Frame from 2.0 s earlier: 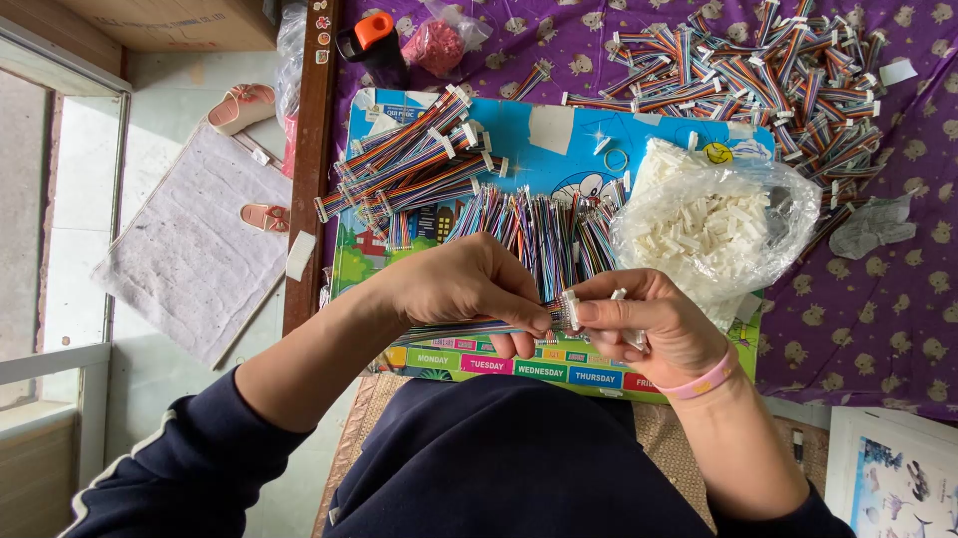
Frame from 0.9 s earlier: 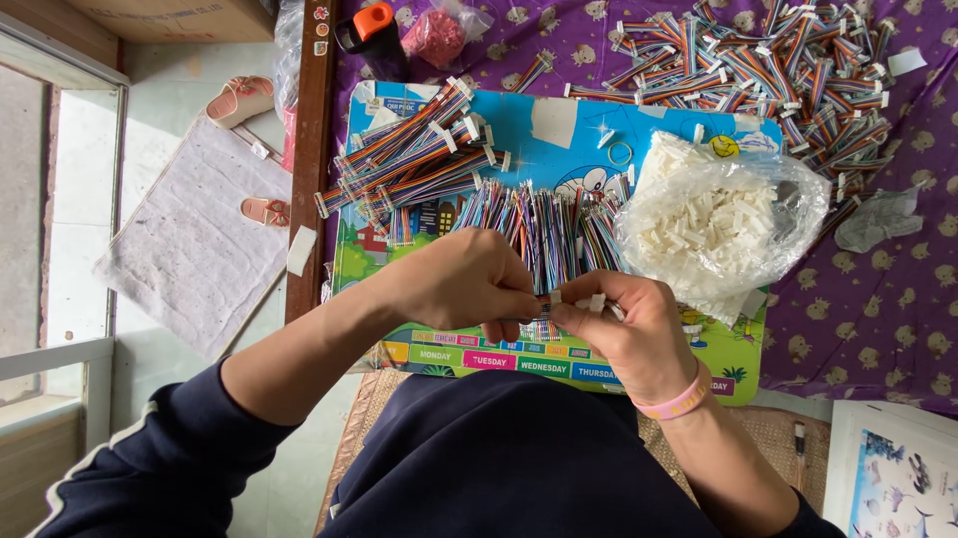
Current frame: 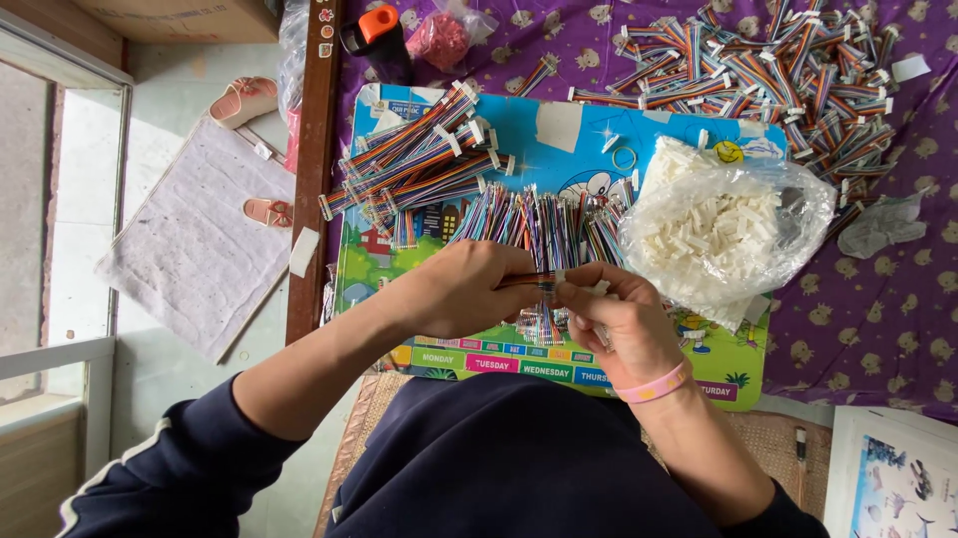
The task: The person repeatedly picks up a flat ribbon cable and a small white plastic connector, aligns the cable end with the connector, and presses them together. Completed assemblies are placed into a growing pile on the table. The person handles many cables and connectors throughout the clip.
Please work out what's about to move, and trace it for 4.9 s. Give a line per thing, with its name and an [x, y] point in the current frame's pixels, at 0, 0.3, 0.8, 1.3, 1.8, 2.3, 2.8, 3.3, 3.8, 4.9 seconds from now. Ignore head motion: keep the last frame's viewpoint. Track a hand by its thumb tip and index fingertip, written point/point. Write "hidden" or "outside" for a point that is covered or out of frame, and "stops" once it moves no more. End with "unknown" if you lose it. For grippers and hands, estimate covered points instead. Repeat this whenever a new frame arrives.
rainbow ribbon cable: [519, 281] [515, 285] [441, 181] stops
rainbow ribbon cable: hidden hidden hidden [550, 242] [525, 263] [538, 330] [528, 334] [509, 319] [511, 344] [479, 331]
small white plastic connector: [558, 279] [548, 283] [492, 164] stops
handful of white plastic connectors: [599, 291] [587, 295] [594, 314] [593, 328] [591, 346] [602, 334] [613, 322] [625, 310] [608, 342] [631, 340]
left hand: [538, 287]/[522, 309] [539, 293]/[521, 312] [496, 279]/[475, 281] [536, 307]/[537, 290] [525, 193]/[536, 209] [597, 299]/[590, 319] [597, 296]/[593, 319] [565, 283]/[562, 305] [574, 320]/[573, 336] [547, 335]/[548, 338]
right hand: [562, 290]/[561, 281] [550, 292]/[549, 284] [571, 262]/[549, 283] [547, 322]/[542, 332] [537, 347]/[554, 374] [600, 250]/[580, 258] [596, 255]/[581, 263] [618, 263]/[575, 245] [582, 287]/[558, 272] [584, 319]/[570, 300]

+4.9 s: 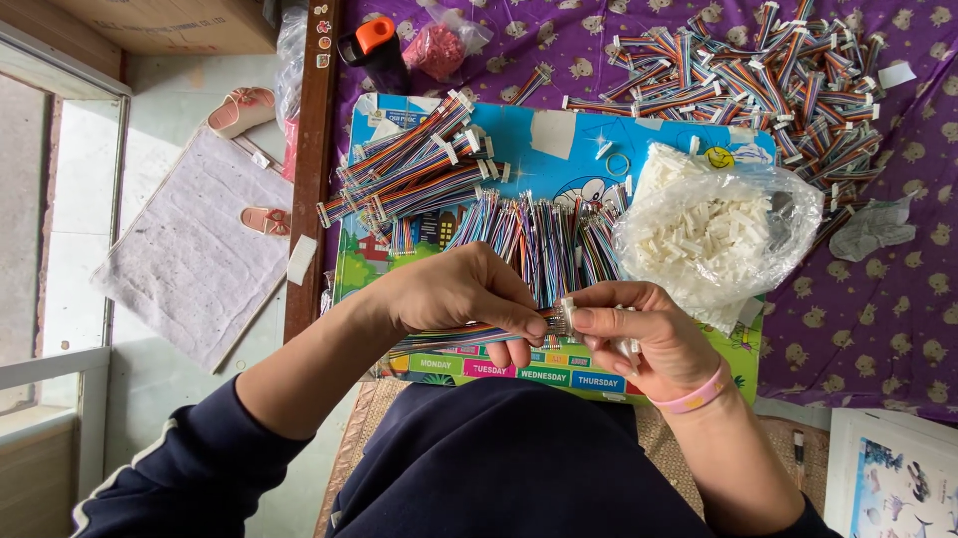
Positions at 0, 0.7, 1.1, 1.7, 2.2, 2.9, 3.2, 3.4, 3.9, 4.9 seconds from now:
handful of white plastic connectors: [626, 342] [628, 337] [618, 349] [615, 351] [605, 344] [625, 357] [630, 354] [632, 356] [626, 338] [620, 330]
right hand: [580, 322]/[566, 304] [573, 321]/[564, 311] [577, 318]/[560, 312] [584, 314]/[564, 303] [578, 296]/[560, 292] [585, 326]/[565, 310] [585, 327]/[567, 309] [586, 332]/[572, 310] [576, 329]/[564, 314] [568, 325]/[562, 311]

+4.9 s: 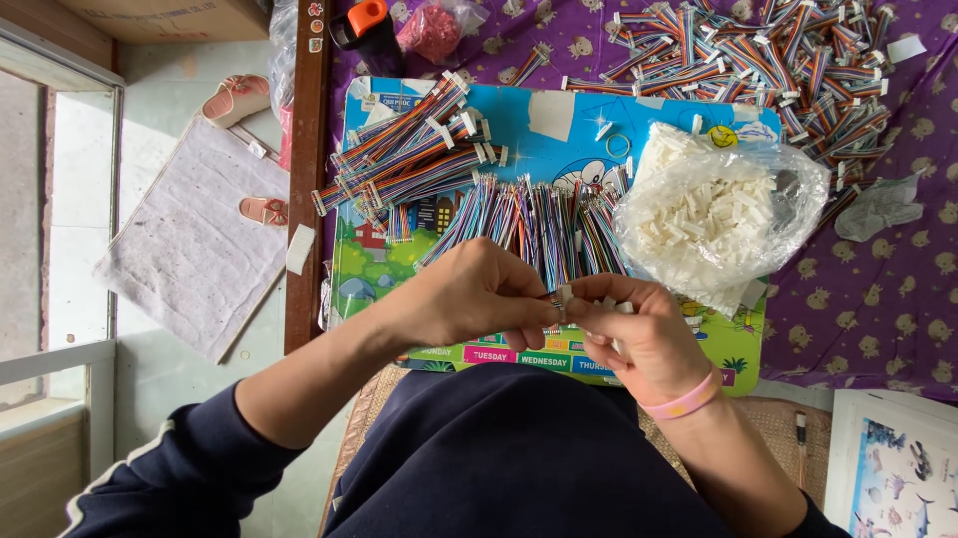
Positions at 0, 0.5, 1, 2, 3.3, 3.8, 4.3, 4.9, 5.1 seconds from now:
rainbow ribbon cable: [486, 326] [486, 324] [488, 322] [502, 315] [529, 297] [531, 283] [522, 281] [445, 174] [445, 174]
small white plastic connector: [561, 303] [560, 303] [555, 304] [561, 298] [555, 299] [557, 287] [551, 281] [497, 152] [497, 152]
handful of white plastic connectors: [620, 314] [613, 312] [606, 315] [614, 309] [604, 301] [603, 300] [598, 298] [611, 313] [607, 307]
left hand: [552, 314]/[547, 334] [546, 316]/[541, 338] [539, 313]/[539, 327] [551, 305]/[551, 338] [535, 286]/[516, 303] [538, 281]/[523, 302] [537, 294]/[520, 318] [439, 252]/[429, 253] [482, 237]/[457, 247]
right hand: [567, 309]/[561, 295] [561, 309]/[557, 300] [560, 312]/[553, 302] [562, 304]/[562, 293] [558, 305]/[553, 294] [557, 298]/[554, 288] [551, 290]/[549, 281] [611, 240]/[577, 258] [593, 238]/[562, 258]

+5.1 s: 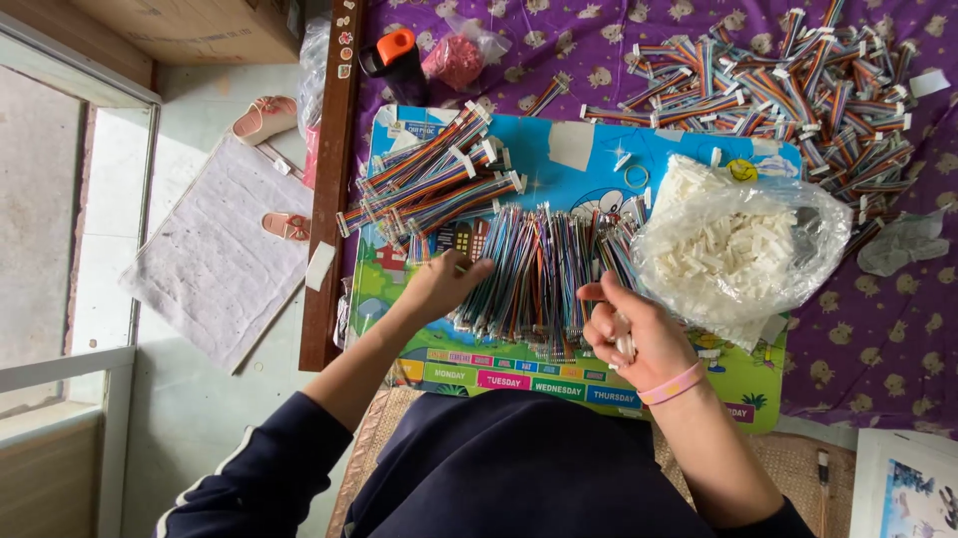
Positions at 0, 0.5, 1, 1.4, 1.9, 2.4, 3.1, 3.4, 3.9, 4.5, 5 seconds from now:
rainbow ribbon cable: hidden hidden hidden hidden [587, 258] [572, 244] [574, 230] [555, 263] [545, 352] [543, 360] [532, 353]
handful of white plastic connectors: [623, 339] hidden hidden hidden hidden [640, 350] [637, 340] [631, 357] hidden hidden hidden
bunch of loose ribbon cables: [545, 275] [579, 272] [598, 269] [585, 275] [576, 265] stops
left hand: [498, 264]/[473, 272] [551, 304]/[512, 282] [632, 357]/[593, 283] [582, 364]/[580, 299] [607, 335]/[593, 356] [612, 287]/[602, 324] [587, 301]/[583, 329] [544, 186]/[563, 191] [602, 313]/[597, 325] [606, 319]/[598, 328] [590, 308]/[581, 322]
right hand: [609, 270]/[578, 289] [558, 300]/[545, 318] [635, 293]/[626, 322] [627, 315]/[621, 323] [606, 337]/[600, 339] [580, 338]/[595, 355] [583, 328]/[597, 348] [573, 348]/[600, 379] [599, 266]/[590, 282] [606, 278]/[595, 313] [607, 278]/[601, 329]

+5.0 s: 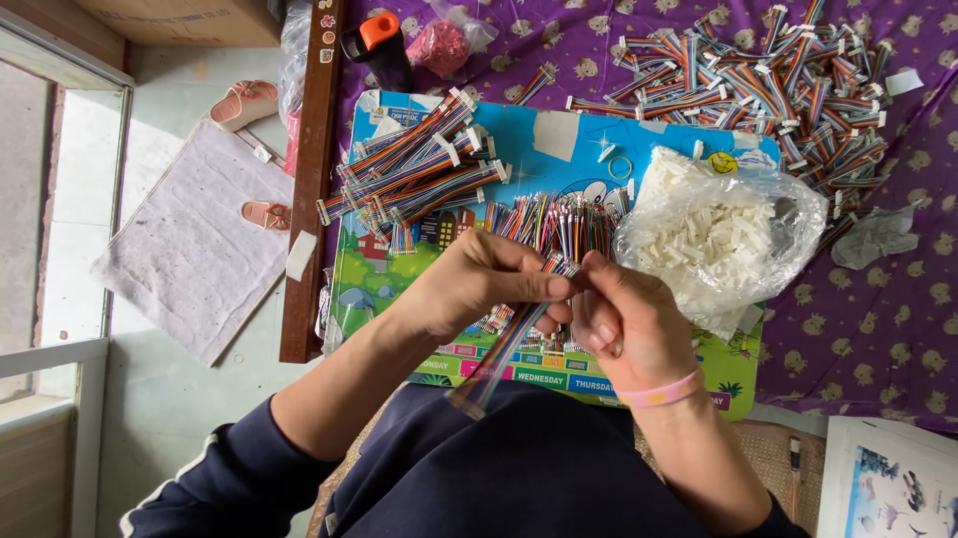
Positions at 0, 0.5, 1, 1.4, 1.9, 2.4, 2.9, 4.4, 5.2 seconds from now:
rainbow ribbon cable: [512, 335] [513, 329] [514, 333] [499, 331] [489, 331] [496, 336] [478, 341] [472, 331] [520, 316]
small white plastic connector: hidden hidden hidden hidden hidden [568, 298] [570, 321] [568, 318] [553, 313]
handful of white plastic connectors: hidden hidden hidden hidden [605, 318] [605, 319] [619, 337] [628, 323] [610, 325]
left hand: [570, 289]/[560, 304] [579, 289]/[574, 308] [578, 293]/[573, 312] [574, 302]/[567, 313] [549, 306]/[553, 320] [553, 314]/[556, 326] [552, 339]/[549, 345] [548, 333]/[544, 343] [543, 323]/[531, 344]
right hand: [587, 260]/[581, 311] [592, 247]/[557, 270] [592, 251]/[571, 314] [586, 256]/[567, 299] [599, 291]/[570, 268] [571, 307]/[566, 290] [584, 324]/[570, 310] [574, 319]/[568, 312] [549, 322]/[553, 313]

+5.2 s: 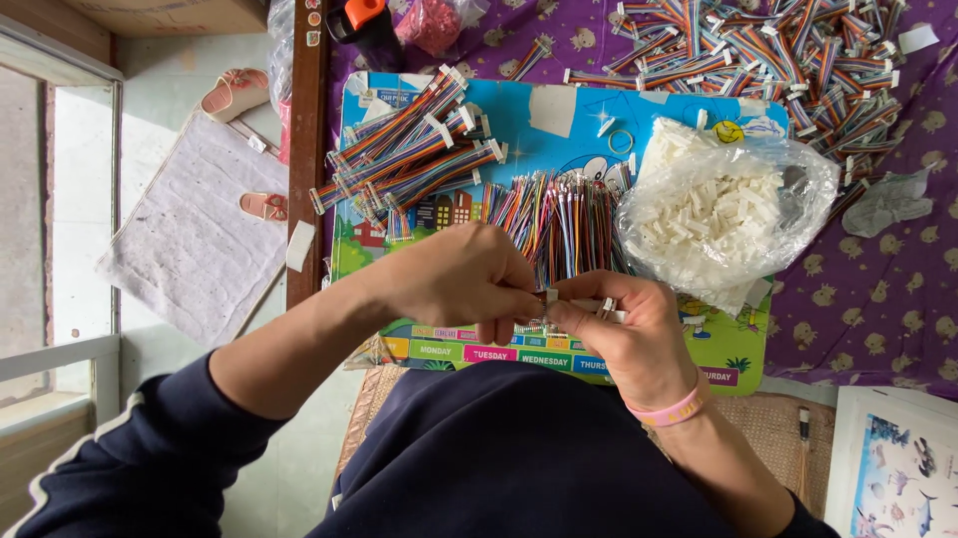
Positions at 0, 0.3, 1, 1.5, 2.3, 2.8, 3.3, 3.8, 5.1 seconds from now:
rainbow ribbon cable: [516, 305] [527, 273] [464, 182] [470, 191] stops
rainbow ribbon cable: hidden hidden hidden [545, 250] [534, 212] [525, 250] [517, 328] [504, 336] [488, 313]
small white plastic connector: [551, 300] [569, 274] [505, 142] stops
handful of white plastic connectors: [611, 309] [622, 302] [638, 297] [622, 305] [594, 319] [596, 337] hidden hidden [617, 301]
left hand: [541, 311]/[530, 333] [550, 279]/[535, 304] [543, 250]/[515, 264] [546, 264]/[525, 284] [552, 287]/[539, 318] [520, 156]/[542, 157] [588, 287]/[585, 304] [584, 289]/[578, 310] [557, 274]/[558, 294]
right hand: [548, 308]/[552, 299] [565, 283]/[567, 273] [625, 239]/[603, 250] [543, 295]/[558, 329] [535, 312]/[552, 338] [541, 336]/[551, 366] [594, 231]/[592, 278] [581, 242]/[560, 263] [603, 285]/[580, 260]

